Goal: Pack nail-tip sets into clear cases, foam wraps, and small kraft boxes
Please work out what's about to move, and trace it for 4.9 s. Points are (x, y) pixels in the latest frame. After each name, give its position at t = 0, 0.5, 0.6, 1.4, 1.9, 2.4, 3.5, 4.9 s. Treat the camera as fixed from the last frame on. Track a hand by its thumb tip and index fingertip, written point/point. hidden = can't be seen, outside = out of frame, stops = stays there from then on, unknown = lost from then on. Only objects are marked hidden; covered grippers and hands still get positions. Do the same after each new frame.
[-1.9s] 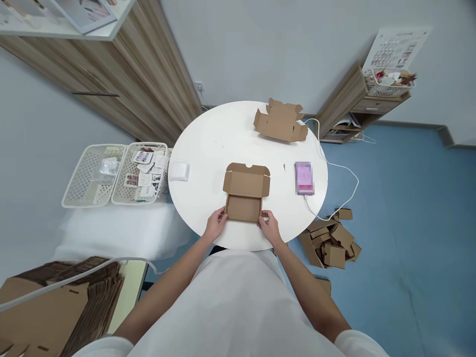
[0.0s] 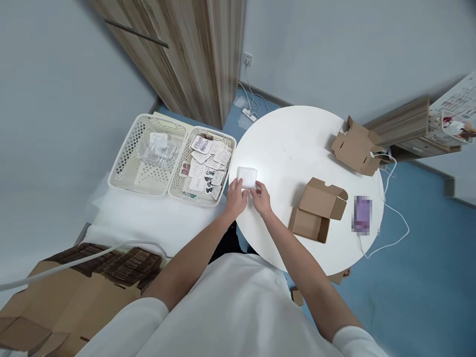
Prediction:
small kraft cardboard box: (314, 216) (314, 216) (314, 216) (314, 216) (314, 216) (314, 216) (312, 222) (305, 231)
white foam-wrapped packet: (247, 178) (257, 199) (264, 206) (311, 222) (306, 221) (310, 225) (310, 225) hidden
left hand: (246, 191)/(244, 180) (250, 202)/(248, 196) (256, 208)/(254, 200) (304, 229)/(304, 218) (304, 232)/(296, 214) (298, 198)/(290, 194) (301, 216)/(305, 207) (295, 238)/(294, 230)
right hand: (253, 189)/(256, 182) (266, 207)/(268, 207) (272, 212)/(274, 212) (318, 232)/(319, 230) (312, 233)/(310, 228) (358, 221)/(344, 217) (342, 230)/(339, 216) (325, 245)/(325, 238)

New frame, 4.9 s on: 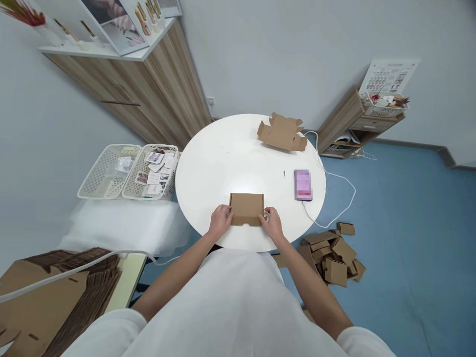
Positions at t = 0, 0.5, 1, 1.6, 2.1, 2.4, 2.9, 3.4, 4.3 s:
small kraft cardboard box: (247, 209) (243, 213) (228, 218) (229, 213) (226, 212) (226, 212) (227, 212) (234, 212) (237, 216)
left hand: (232, 214)/(233, 208) (225, 230)/(229, 209) (213, 220)/(220, 210) (217, 210)/(221, 201) (214, 213)/(218, 201) (212, 203)/(215, 199) (214, 207)/(217, 202) (222, 219)/(221, 213) (224, 218)/(225, 212)
right hand: (262, 216)/(265, 211) (257, 230)/(261, 217) (250, 228)/(251, 216) (249, 210)/(247, 216) (247, 213)/(246, 207) (248, 209)/(246, 210) (247, 214)/(249, 208) (246, 230)/(251, 224) (253, 224)/(256, 219)

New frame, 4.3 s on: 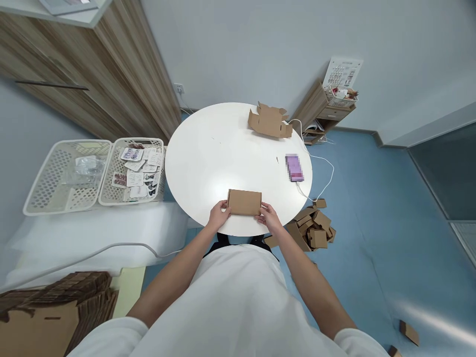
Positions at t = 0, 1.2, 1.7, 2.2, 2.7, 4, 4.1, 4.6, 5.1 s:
small kraft cardboard box: (245, 202) (374, 242) hidden hidden hidden hidden hidden hidden hidden
white card of dark red nail tips: hidden hidden hidden hidden hidden (137, 167) (128, 170) (102, 201) (144, 223)
left hand: (230, 207)/(228, 202) (356, 236)/(358, 227) (332, 214)/(329, 205) (231, 216)/(227, 208) (139, 227)/(136, 220) (112, 171)/(123, 168) (106, 176)/(115, 171) (82, 211)/(83, 211) (129, 227)/(136, 222)
right hand: (261, 207)/(260, 203) (376, 260)/(380, 263) (358, 242)/(356, 240) (271, 209)/(267, 206) (175, 209)/(171, 198) (150, 163)/(141, 156) (140, 166)/(134, 160) (116, 194)/(110, 196) (167, 214)/(157, 218)

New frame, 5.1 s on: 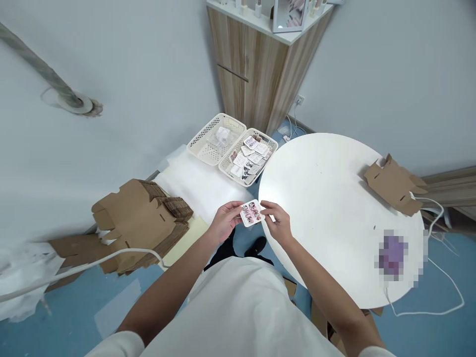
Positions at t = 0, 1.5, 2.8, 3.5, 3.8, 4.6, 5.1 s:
white card of dark red nail tips: (251, 212) (303, 239) (271, 198) (271, 191) stops
left hand: (243, 208)/(244, 205) (301, 249)/(306, 227) (265, 206)/(269, 191) (264, 198)/(268, 183) (259, 200)/(260, 188) (219, 155)/(215, 151) (227, 145)/(222, 140)
right hand: (266, 215)/(260, 215) (316, 251)/(317, 237) (272, 211)/(281, 199) (274, 201)/(281, 193) (280, 209)/(283, 200) (236, 160)/(236, 158) (226, 142)/(228, 135)

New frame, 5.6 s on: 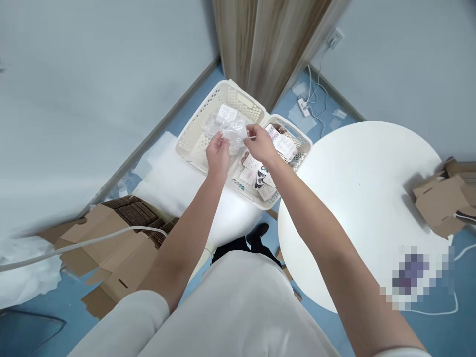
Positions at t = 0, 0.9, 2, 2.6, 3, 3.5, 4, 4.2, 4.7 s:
clear hinged plastic case: (234, 135) (366, 325) (397, 337) (403, 337) (401, 337) (401, 346) outside outside (398, 325)
left hand: (229, 138)/(224, 130) (360, 320)/(348, 300) (381, 341)/(389, 305) (391, 350)/(400, 307) (382, 346)/(392, 299) (378, 350)/(395, 317) outside/(399, 328) (384, 354)/(383, 329) (381, 326)/(372, 303)
right hand: (242, 135)/(242, 128) (370, 324)/(365, 310) (391, 349)/(381, 323) (409, 339)/(400, 316) (384, 342)/(393, 326) (383, 349)/(395, 337) outside/(406, 353) (402, 351)/(397, 344) (416, 326)/(397, 305)

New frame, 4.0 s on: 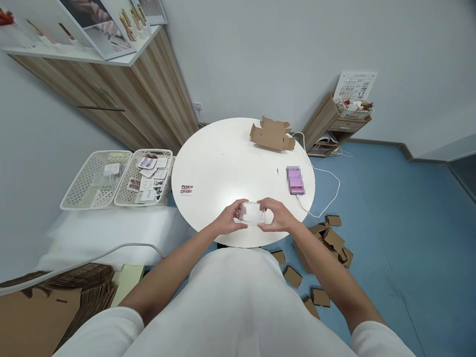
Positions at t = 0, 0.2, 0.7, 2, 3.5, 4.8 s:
clear hinged plastic case: (253, 213) (256, 218) (255, 205) (248, 208) (249, 199) (249, 199)
left hand: (250, 228)/(251, 204) (253, 227)/(253, 215) (248, 213)/(247, 207) (240, 225)/(237, 215) (218, 222)/(218, 215) (183, 197)/(185, 184)
right hand: (260, 224)/(258, 214) (258, 215)/(257, 214) (261, 196)/(257, 196) (258, 225)/(258, 218) (256, 220)/(258, 209) (194, 198)/(194, 186)

